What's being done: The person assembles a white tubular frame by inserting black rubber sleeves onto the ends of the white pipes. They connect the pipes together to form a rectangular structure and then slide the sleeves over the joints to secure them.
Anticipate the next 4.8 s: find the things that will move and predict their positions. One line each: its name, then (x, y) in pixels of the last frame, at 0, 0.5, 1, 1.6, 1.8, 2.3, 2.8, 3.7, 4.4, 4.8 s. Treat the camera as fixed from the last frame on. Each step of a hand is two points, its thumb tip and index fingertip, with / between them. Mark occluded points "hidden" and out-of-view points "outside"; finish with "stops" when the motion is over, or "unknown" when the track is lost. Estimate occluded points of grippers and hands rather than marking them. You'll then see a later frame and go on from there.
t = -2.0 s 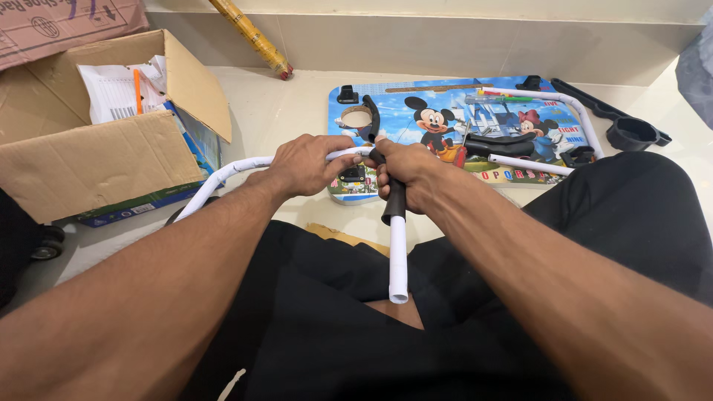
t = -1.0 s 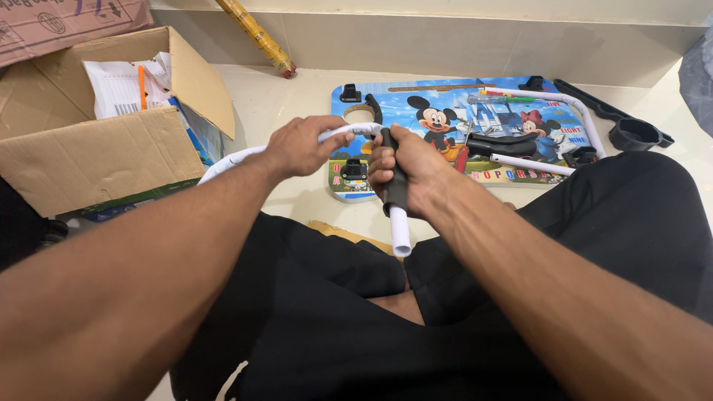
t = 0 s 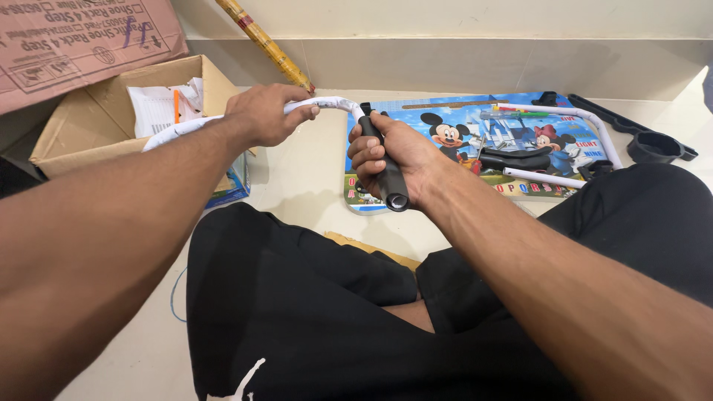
white U-shaped pipe: (245, 115) (238, 106) (247, 94) (235, 99) (223, 104) (230, 163) (263, 188) (306, 202) (308, 199) (296, 185)
black rubber sleeve: (384, 165) (391, 164) (401, 168) (413, 164) (426, 148) (410, 149) (383, 125) (397, 124) (386, 119) (386, 119)
left hand: (317, 113)/(310, 103) (308, 103)/(297, 97) (276, 94)/(266, 87) (258, 99)/(246, 96) (243, 104)/(228, 102) (262, 123)/(263, 144) (280, 138)/(286, 154) (307, 154)/(313, 167) (307, 157)/(315, 171) (298, 141)/(304, 154)
right hand: (374, 113)/(361, 132) (369, 108)/(358, 131) (368, 111)/(361, 137) (378, 108)/(372, 134) (402, 93)/(394, 118) (430, 96)/(405, 114) (419, 127)/(412, 137) (412, 159)/(414, 159) (398, 146)/(396, 149) (390, 109)/(388, 116)

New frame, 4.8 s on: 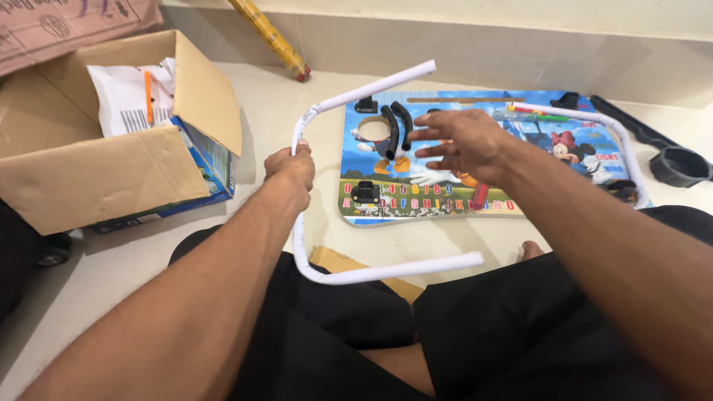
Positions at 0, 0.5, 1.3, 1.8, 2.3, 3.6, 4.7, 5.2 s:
white U-shaped pipe: (297, 195) (286, 200) (507, 49) (485, 108) (471, 148) (457, 156) stops
Mickey Mouse tabletop board: (496, 154) (496, 154) (496, 154) (496, 154) (496, 154) (496, 154) (487, 173) (466, 175)
left hand: (303, 141)/(310, 157) (323, 111)/(317, 120) (322, 141)/(317, 145) (327, 94)/(321, 98) (333, 117)/(334, 118) (367, 229)/(350, 224) (359, 231)/(322, 214) (323, 224)/(290, 207)
right hand: (426, 121)/(418, 126) (461, 86)/(473, 57) (537, 141)/(521, 151) (473, 182)/(463, 182) (436, 210)/(430, 216) (484, 233)/(485, 240) (477, 248)/(496, 240) (441, 256)/(462, 240)

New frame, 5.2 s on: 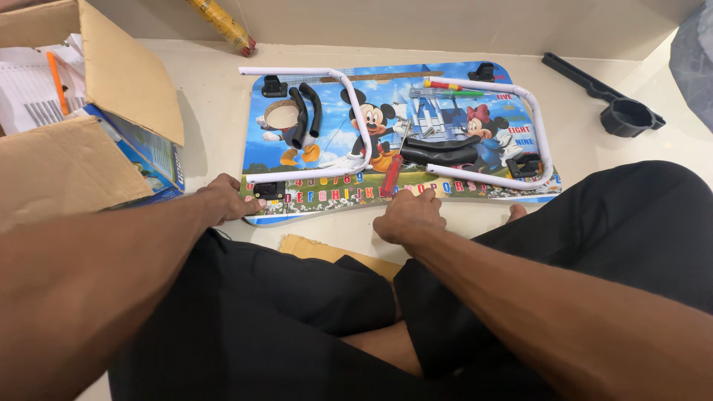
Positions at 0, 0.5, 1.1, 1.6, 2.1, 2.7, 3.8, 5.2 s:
Mickey Mouse tabletop board: (396, 136) (391, 138) (387, 139) (379, 132) stops
black plastic cup holder: (626, 117) (626, 117) (626, 117) (626, 117) (626, 117) (640, 111) (607, 120) (354, 105)
long black plastic strip: (598, 89) (598, 89) (598, 89) (598, 89) (598, 89) (598, 89) (609, 95) (390, 89)
left hand: (267, 204)/(233, 190) (271, 205)/(245, 195) (266, 203)/(230, 188) (276, 193)/(218, 189) (514, 107)/(512, 99) (573, 107)/(573, 110) (594, 125)/(582, 126) (339, 116)/(323, 104)
right hand: (383, 222)/(405, 204) (537, 146)/(514, 134) (553, 177)/(515, 152) (505, 137)/(528, 136) (600, 99)/(593, 104) (622, 130)/(632, 112) (616, 139)/(623, 127) (448, 106)/(446, 96)

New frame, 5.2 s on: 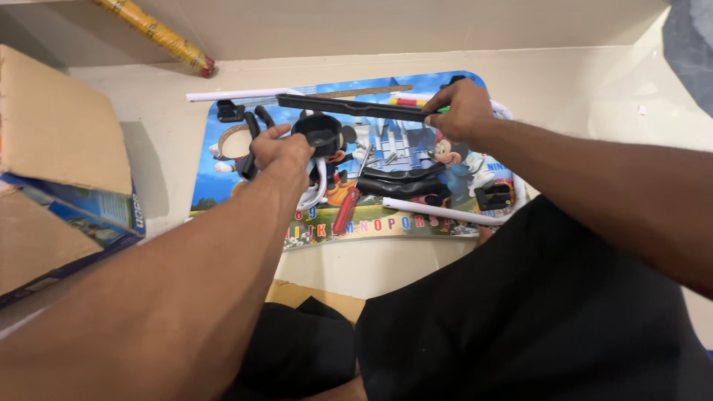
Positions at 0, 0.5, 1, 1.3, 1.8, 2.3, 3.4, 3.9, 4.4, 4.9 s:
black plastic cup holder: (317, 134) (324, 116) stops
long black plastic strip: (362, 108) (360, 97) (350, 120) stops
left hand: (305, 144)/(287, 131) (317, 130)/(301, 113) (313, 158)/(316, 149) (287, 163)/(298, 154) (233, 185)/(240, 169) (157, 233)/(171, 213) (377, 181)/(389, 170) (359, 194)/(371, 187) (375, 199)/(381, 199) (388, 197)/(387, 200)
right hand: (430, 123)/(427, 111) (427, 108)/(427, 97) (423, 123)/(422, 121) (406, 125)/(399, 128) (384, 125)/(367, 136) (294, 146)/(280, 161) (557, 140)/(508, 143) (485, 167)/(471, 167) (455, 171)/(456, 173) (433, 190)/(441, 176)

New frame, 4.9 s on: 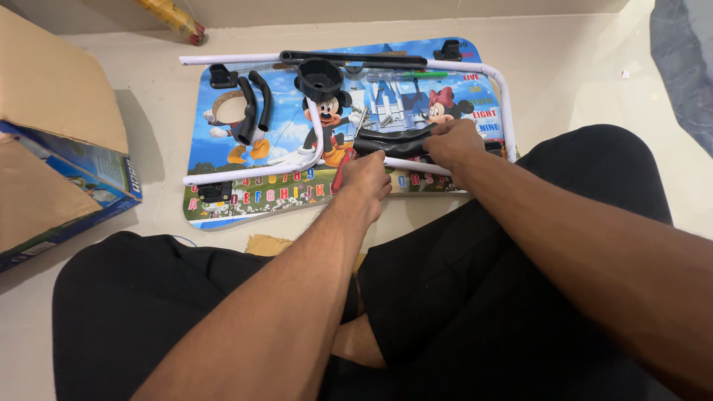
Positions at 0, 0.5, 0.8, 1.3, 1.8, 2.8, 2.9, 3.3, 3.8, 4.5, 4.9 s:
white U-shaped pipe: (508, 117) (508, 117) (509, 114) (508, 116) (512, 120) (457, 119) (443, 123) (423, 181) (425, 199) (423, 218) (423, 214)
black rubber sleeve: (392, 149) (393, 146) (385, 146) (382, 139) (376, 132) (268, 40) (252, 27) outside (267, 16) (287, 104) (278, 106)
left hand: (383, 153)/(380, 160) (386, 145)/(383, 153) (385, 139)/(388, 150) (388, 134)/(392, 145) (391, 123)/(397, 134) (292, 49)/(286, 47) (280, 38)/(275, 32) (279, 10)/(286, 6) (278, 11)/(303, 19) (288, 92)/(306, 92) (283, 99)/(298, 99)
right hand: (426, 146)/(432, 135) (425, 146)/(430, 133) (428, 140)/(427, 126) (424, 130)/(419, 119) (432, 128)/(440, 107) (385, 66)/(392, 75) (366, 76)/(370, 87) (319, 110)/(325, 117) (315, 143)/(322, 147) (320, 102)/(335, 134) (306, 67)/(309, 94)

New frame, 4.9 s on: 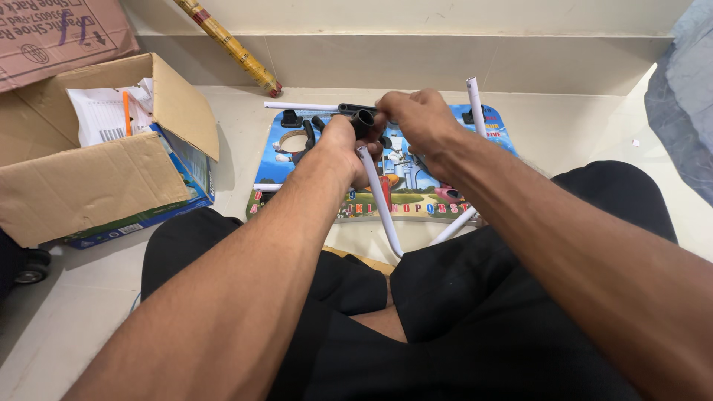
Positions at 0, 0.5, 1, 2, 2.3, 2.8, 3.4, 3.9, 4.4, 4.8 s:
white U-shaped pipe: (448, 232) (455, 229) (452, 231) (441, 221) (436, 218) (422, 192) (435, 195) stops
black rubber sleeve: (363, 118) (375, 125) (394, 129) (436, 76) (437, 74) (442, 64) (418, 62) (406, 80) (405, 71) (403, 79)
left hand: (357, 123)/(371, 121) (366, 125)/(387, 132) (381, 118)/(400, 140) (387, 107)/(384, 107) (389, 121)/(376, 95) (380, 105)/(379, 81) (399, 158)/(384, 150) (396, 158)/(392, 151) (392, 168)/(390, 152) (390, 168)/(388, 152)
right hand: (385, 96)/(380, 117) (403, 103)/(391, 92) (412, 140)/(401, 123) (422, 88)/(421, 97) (426, 82)/(419, 93) (434, 75)/(421, 79) (407, 82)/(407, 68) (392, 112)/(389, 93) (391, 107)/(391, 89) (390, 115)/(392, 98)

